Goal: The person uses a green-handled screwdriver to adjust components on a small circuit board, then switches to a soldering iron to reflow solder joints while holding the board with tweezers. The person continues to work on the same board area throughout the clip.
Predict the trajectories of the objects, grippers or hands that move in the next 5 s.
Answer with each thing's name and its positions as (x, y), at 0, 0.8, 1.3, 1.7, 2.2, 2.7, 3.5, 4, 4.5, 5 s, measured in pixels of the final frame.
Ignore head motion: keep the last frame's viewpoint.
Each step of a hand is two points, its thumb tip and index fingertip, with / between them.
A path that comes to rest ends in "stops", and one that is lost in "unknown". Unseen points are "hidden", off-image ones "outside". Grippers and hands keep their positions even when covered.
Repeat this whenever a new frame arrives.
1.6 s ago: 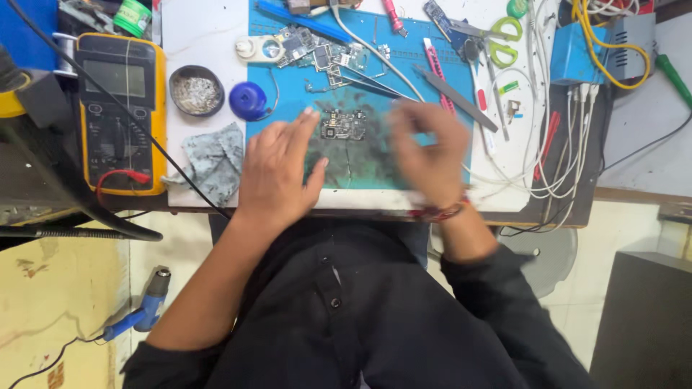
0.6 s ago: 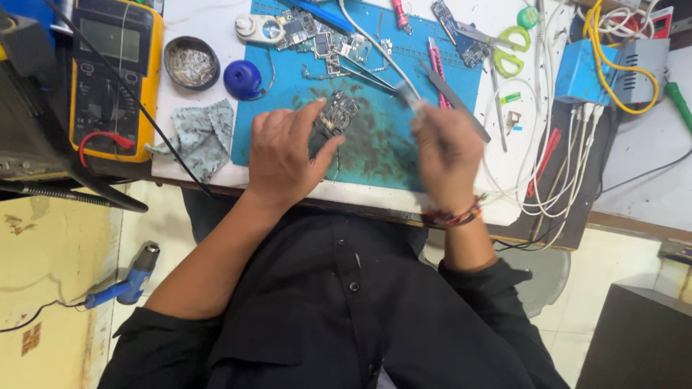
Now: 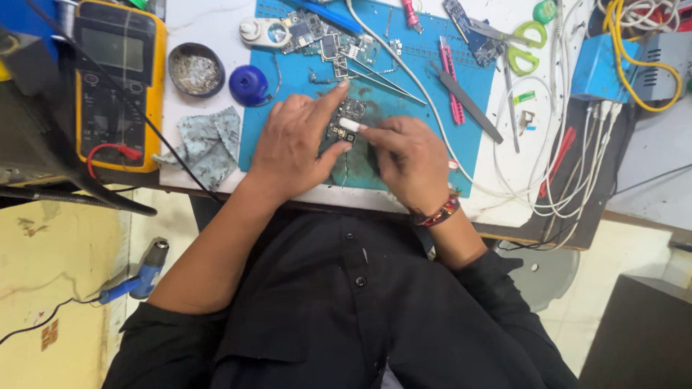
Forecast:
white and red toothbrush: (398, 145) (391, 151) (398, 153) (409, 165) (387, 149) (398, 152) (425, 176) (437, 99) stops
green-handled soldering iron: (689, 92) hidden hidden hidden hidden hidden hidden hidden (685, 83) (593, 106)
left hand: (349, 152)/(345, 83) (354, 155)/(347, 89) (353, 157)/(344, 89) (353, 153)/(344, 89) (352, 155)/(342, 91) (358, 154)/(346, 86) (357, 162)/(342, 88) (352, 156)/(342, 92) (338, 147)/(341, 97) (328, 139)/(335, 102)
right hand: (389, 148)/(373, 133) (379, 158)/(364, 145) (384, 162)/(370, 148) (380, 162)/(363, 145) (375, 159)/(359, 143) (384, 155)/(368, 139) (400, 172)/(384, 159) (495, 128)/(506, 114) outside/(662, 76) (630, 105)/(630, 99)

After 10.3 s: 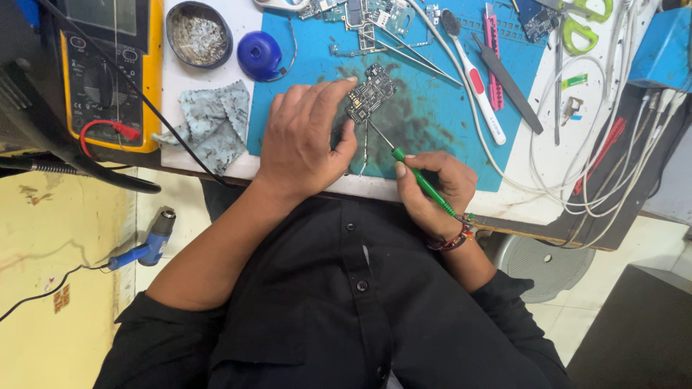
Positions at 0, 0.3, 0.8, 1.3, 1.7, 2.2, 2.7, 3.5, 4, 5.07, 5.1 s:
small black circuit board: (369, 93) (369, 93) (371, 92) (371, 93) (371, 92) (371, 92) (371, 92) (371, 92) (372, 102) (380, 101) (379, 100)
green-handled soldering iron: (417, 175) (415, 177) (417, 174) (417, 174) (415, 176) (416, 172) (414, 173) (425, 170) (461, 185) (422, 161) (421, 160)
right hand: (403, 165)/(411, 161) (402, 166)/(410, 162) (403, 164)/(410, 160) (403, 164)/(410, 160) (402, 165)/(409, 160) (401, 164)/(408, 160) (399, 164)/(407, 159) (411, 158)/(419, 153) (446, 166)/(450, 159) (405, 149)/(412, 144) (405, 149)/(412, 144)

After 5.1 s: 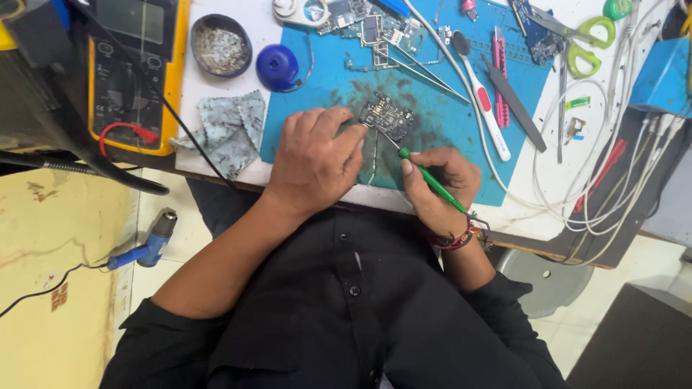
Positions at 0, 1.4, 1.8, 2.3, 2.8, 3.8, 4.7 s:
green-handled soldering iron: (425, 174) (424, 177) (425, 174) (424, 176) (425, 177) (422, 177) (444, 172)
right hand: (410, 163)/(416, 159) (408, 166)/(414, 162) (409, 165)/(415, 162) (408, 165)/(414, 162) (409, 165)/(415, 161) (406, 165)/(413, 162) (430, 160)/(437, 156)

